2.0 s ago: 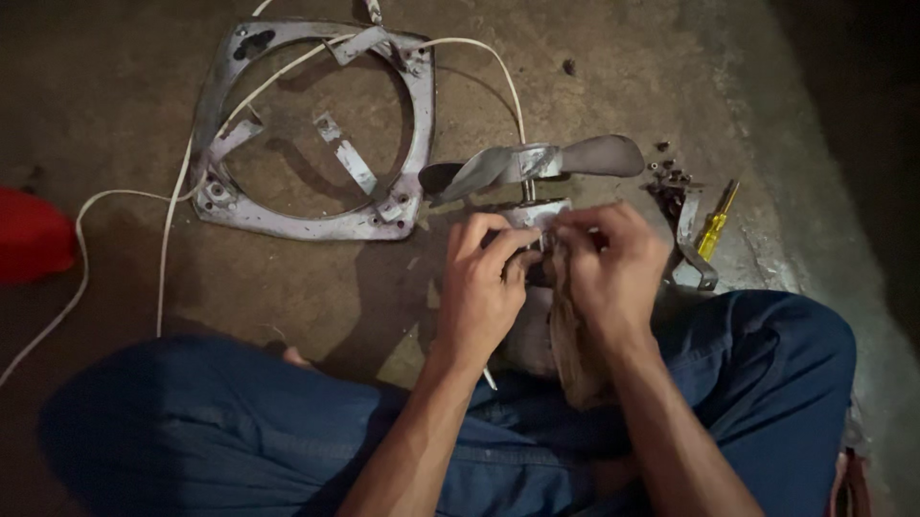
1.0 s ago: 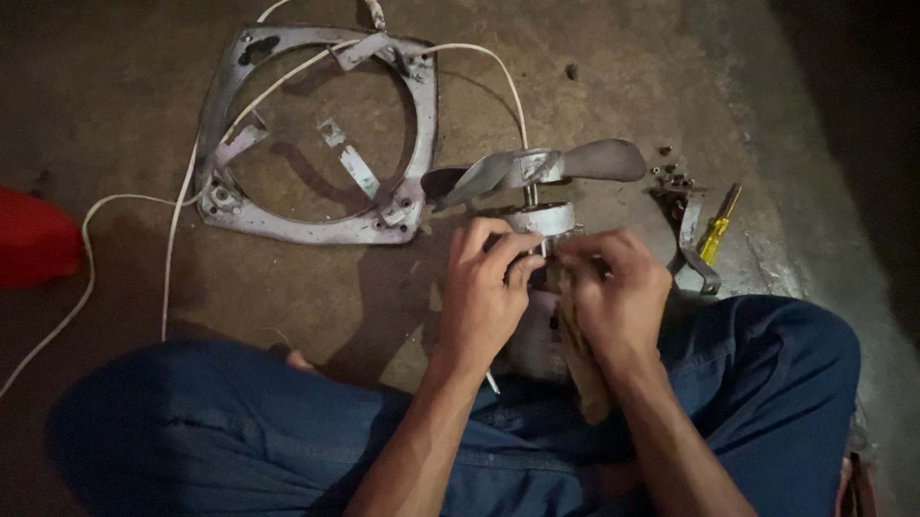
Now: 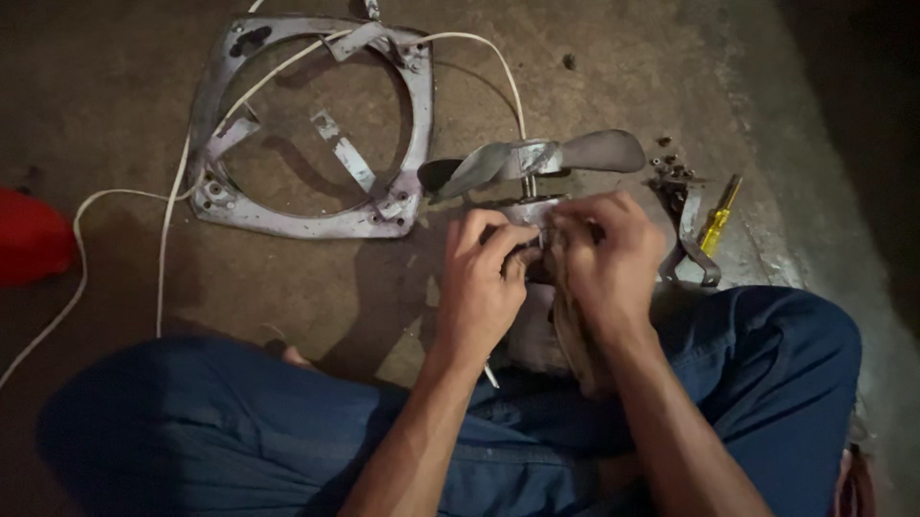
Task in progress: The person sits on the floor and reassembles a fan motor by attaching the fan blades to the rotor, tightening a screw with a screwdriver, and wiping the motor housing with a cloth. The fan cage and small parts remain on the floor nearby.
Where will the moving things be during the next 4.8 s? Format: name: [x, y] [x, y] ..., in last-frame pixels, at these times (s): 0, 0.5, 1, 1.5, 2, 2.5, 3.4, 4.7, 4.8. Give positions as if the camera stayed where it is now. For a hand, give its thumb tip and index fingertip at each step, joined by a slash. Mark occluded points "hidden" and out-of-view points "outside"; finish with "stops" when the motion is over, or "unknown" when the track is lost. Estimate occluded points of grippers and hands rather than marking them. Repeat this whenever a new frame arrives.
fan motor with grey blades: [538, 221] [540, 221] [541, 221] [539, 221] [538, 222] [539, 220] [537, 217] [527, 238] [527, 238]
beige cloth rag: [571, 325] [572, 328] [574, 328] [573, 319] [570, 321] [571, 319] [568, 313] [595, 392] [565, 396]
left hand: [527, 254]/[531, 229] [529, 252]/[531, 230] [534, 251]/[534, 229] [531, 253]/[532, 231] [528, 255]/[531, 231] [529, 252]/[531, 230] [520, 253]/[528, 229] [592, 327]/[573, 347] [564, 317]/[551, 330]
right hand: [570, 223]/[565, 213] [568, 235]/[565, 222] [573, 239]/[567, 222] [574, 228]/[566, 215] [567, 226]/[562, 211] [570, 236]/[563, 224] [562, 221]/[559, 206] [650, 272]/[629, 261] [567, 342]/[554, 316]

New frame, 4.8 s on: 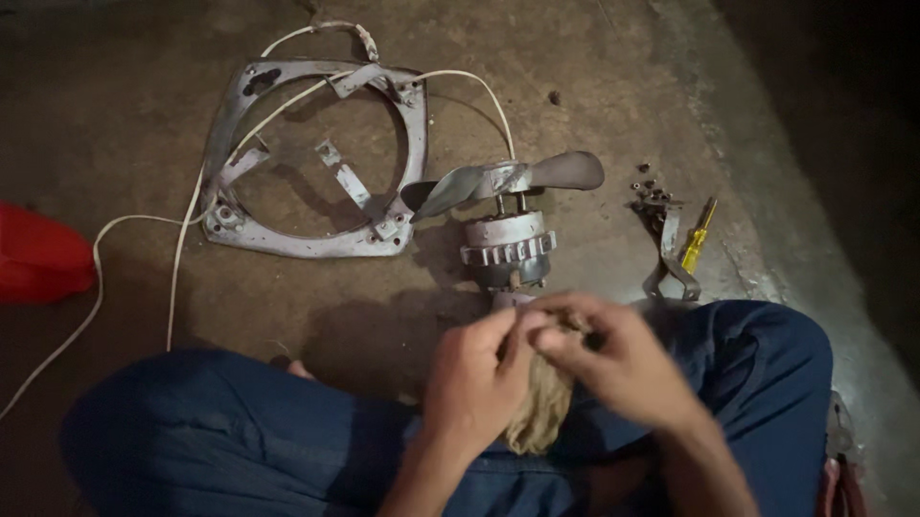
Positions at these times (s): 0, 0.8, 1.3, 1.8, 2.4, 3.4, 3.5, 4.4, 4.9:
fan motor with grey blades: [507, 243] [507, 243] [528, 241] stops
beige cloth rag: [543, 388] [536, 360] [568, 327] [560, 324] [559, 302] [552, 305] [545, 301] [534, 297] [533, 301]
left hand: [540, 312]/[530, 327] [548, 439]/[524, 399] [498, 254]/[483, 251] [520, 250]/[483, 235] [535, 249]/[483, 229] [538, 269]/[491, 225] [533, 261]/[493, 215] [520, 242]/[491, 215] [516, 239]/[499, 215]
right hand: [546, 339]/[535, 317] [550, 312]/[543, 308] [599, 281]/[591, 269] [575, 287]/[579, 268] [571, 264]/[582, 243] [555, 268]/[558, 246] [545, 271]/[557, 247] [553, 256]/[556, 235] [552, 268]/[551, 243]

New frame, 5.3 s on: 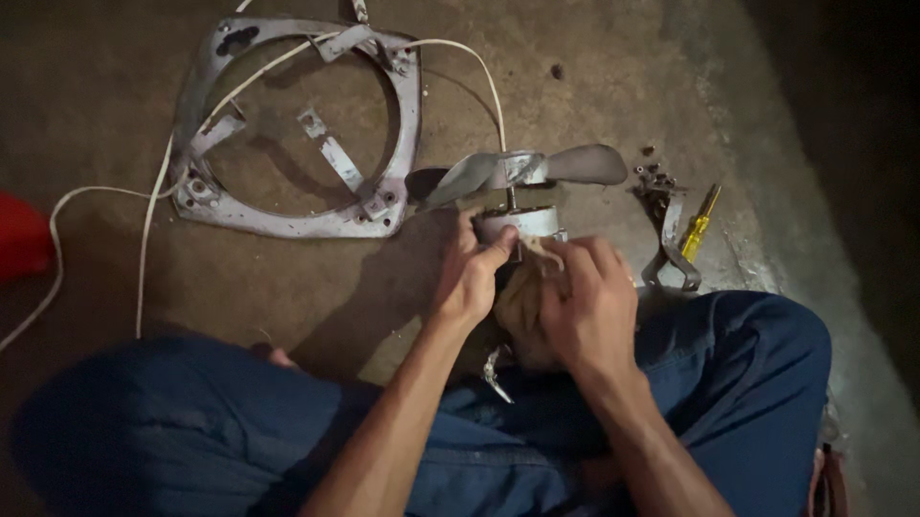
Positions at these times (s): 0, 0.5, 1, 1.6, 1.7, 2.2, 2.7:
beige cloth rag: [526, 300] [525, 285] [545, 301] [537, 308] [536, 307] [520, 311] [524, 304]
right hand: [553, 265]/[548, 239] [547, 239]/[547, 220] [578, 259]/[583, 245] [559, 268]/[576, 227] [556, 253]/[586, 234] [536, 264]/[537, 240] [543, 240]/[544, 225]

